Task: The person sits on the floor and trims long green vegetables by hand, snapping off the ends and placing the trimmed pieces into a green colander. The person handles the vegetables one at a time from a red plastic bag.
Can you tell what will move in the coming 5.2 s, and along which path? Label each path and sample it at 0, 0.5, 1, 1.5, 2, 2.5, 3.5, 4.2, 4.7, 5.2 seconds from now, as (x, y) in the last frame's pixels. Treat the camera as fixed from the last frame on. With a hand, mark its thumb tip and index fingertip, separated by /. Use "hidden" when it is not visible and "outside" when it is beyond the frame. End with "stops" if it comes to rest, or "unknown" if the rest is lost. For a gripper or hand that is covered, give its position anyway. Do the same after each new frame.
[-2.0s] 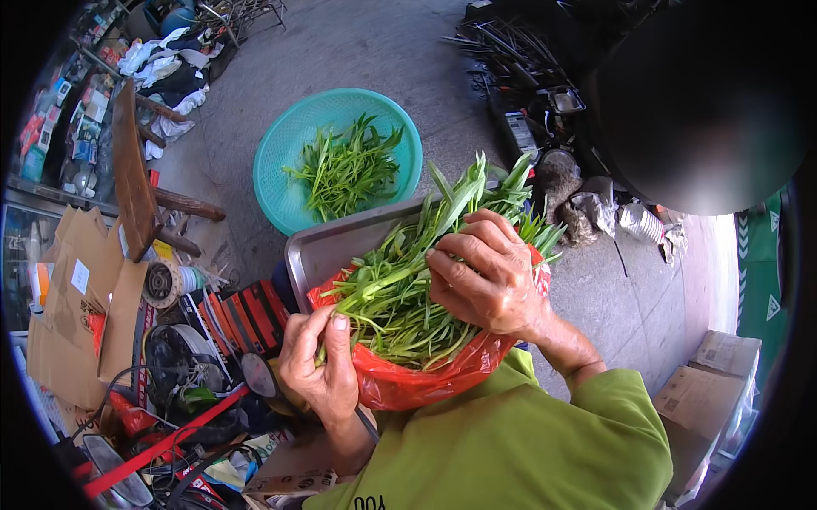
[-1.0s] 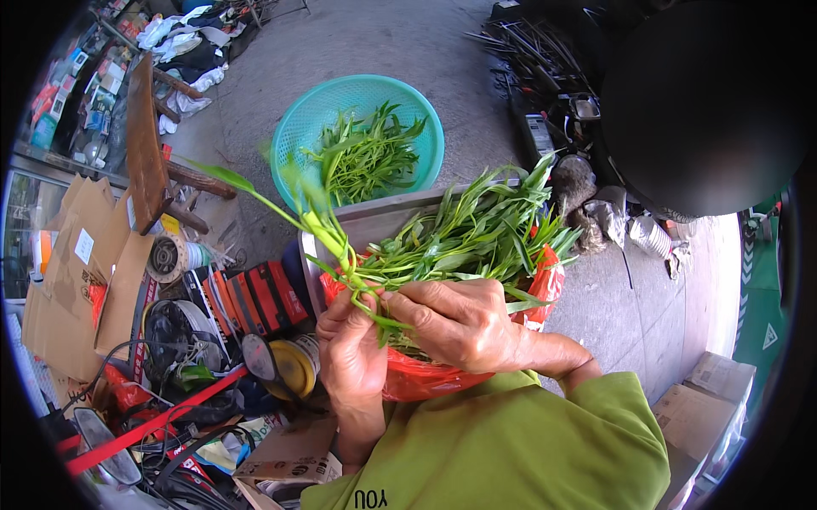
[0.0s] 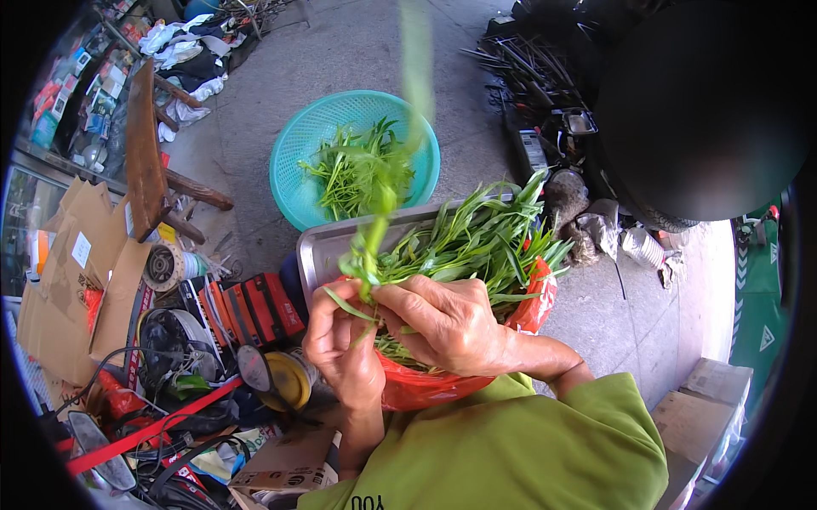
water spinach stalk: (380, 217) (353, 222) (275, 229) (217, 255) (284, 232) (357, 248) hidden hidden hidden hidden
left hand: (363, 320)/(350, 286) (346, 316)/(348, 293) (304, 289)/(322, 279) (252, 316)/(255, 303) (297, 303)/(296, 284) (331, 322)/(334, 310) (309, 318)/(302, 316) (362, 311)/(359, 299) (359, 339)/(366, 327) (253, 351)/(254, 332)
right hand: (392, 321)/(378, 284) (393, 338)/(377, 313) (380, 382)/(373, 355) (310, 178)/(306, 159) (319, 297)/(302, 283) (349, 318)/(337, 301) (408, 261)/(410, 258) (419, 308)/(424, 298) (413, 324)/(406, 297) (449, 325)/(448, 302)

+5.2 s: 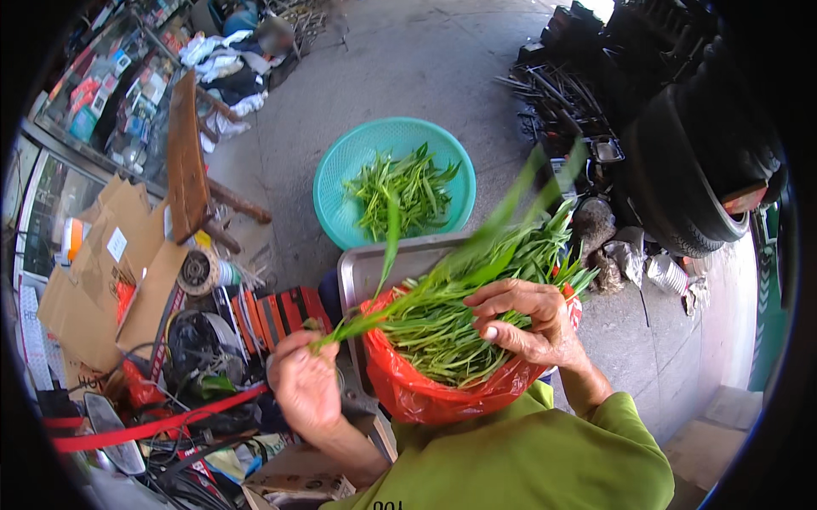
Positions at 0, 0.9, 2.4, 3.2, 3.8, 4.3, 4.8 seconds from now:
water spinach stalk: (428, 283) (449, 213) (323, 258) (298, 277) (288, 244) (358, 231) (379, 278)
left hand: (292, 355)/(295, 337) (416, 321)/(423, 304) (385, 306)/(385, 299) (328, 313)/(336, 297) (328, 311)/(313, 299) (357, 307)/(347, 293) (352, 305)/(353, 295)
right hand: (480, 336)/(480, 316) (459, 306)/(445, 287) (408, 331)/(406, 305) (394, 397)/(392, 378) (404, 189)/(384, 161) (387, 241)/(367, 220) (409, 282)/(410, 260)

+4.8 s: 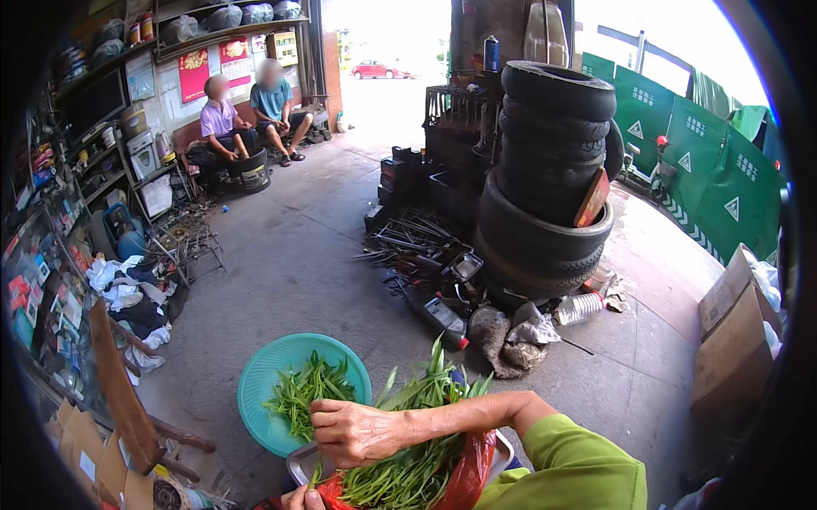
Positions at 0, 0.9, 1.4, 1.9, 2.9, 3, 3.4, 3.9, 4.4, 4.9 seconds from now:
water spinach stalk: (318, 469) (329, 462) (339, 456) (340, 455) hidden hidden hidden hidden hidden hidden
left hand: (308, 494)/(305, 487) (332, 498)/(328, 496) (334, 497)/(330, 491) outside/(334, 507) outside outside (362, 470)/(356, 463) (365, 484)/(357, 473) (357, 482)/(350, 477) (349, 478)/(342, 475)
right hand: (341, 464)/(333, 449) (333, 440)/(330, 442) (353, 496)/(348, 487) (349, 506)/(340, 501) (358, 453)/(361, 447) (381, 466)/(375, 462) (389, 471)/(377, 462) (383, 477)/(369, 465) (381, 473)/(374, 448) (377, 468)/(379, 448)

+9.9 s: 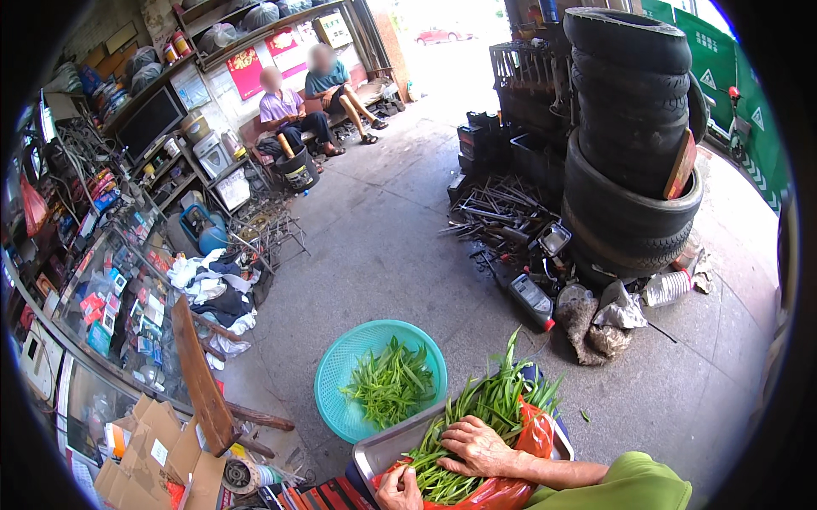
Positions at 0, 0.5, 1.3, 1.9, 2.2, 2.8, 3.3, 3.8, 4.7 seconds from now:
water spinach stalk: hidden hidden hidden (424, 494) outside (416, 434) (424, 429) (394, 421) (312, 416)
left hand: (412, 471)/(408, 468) (411, 471)/(406, 468) (431, 487)/(429, 480) outside outside (336, 508)/(329, 489) (362, 504)/(353, 486) (346, 508)/(336, 491) (322, 503)/(309, 486)
right hand: (439, 463)/(444, 443) (438, 464)/(444, 444) (443, 483)/(432, 457) (452, 486)/(427, 466) (459, 486)/(440, 468) (498, 418)/(550, 357) (432, 505)/(422, 489) (424, 460)/(414, 445) (401, 454)/(400, 458)

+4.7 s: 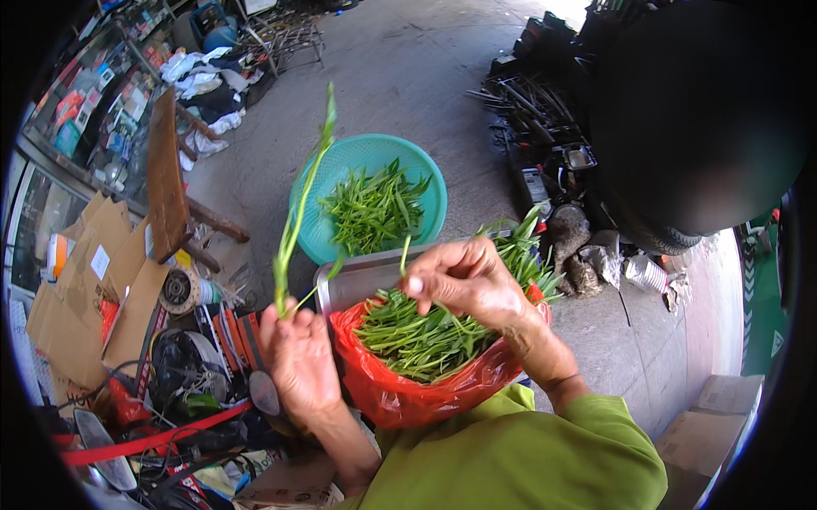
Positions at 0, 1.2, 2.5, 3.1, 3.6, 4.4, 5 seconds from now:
water spinach stalk: (301, 204) (409, 225) (378, 313) (394, 315) (417, 315) (425, 277) (419, 272)
left hand: (278, 333)/(267, 304) (295, 327)/(301, 315) (323, 345)/(326, 330) (338, 347)/(330, 325) (359, 329)/(354, 314) (372, 296)/(366, 286) (373, 306)/(363, 291)
right hand: (410, 281)/(404, 287) (365, 358)/(351, 343) (428, 308)/(422, 282) (456, 333)/(448, 311) (458, 327)/(463, 310) (446, 319)/(433, 288) (432, 313)/(435, 294)

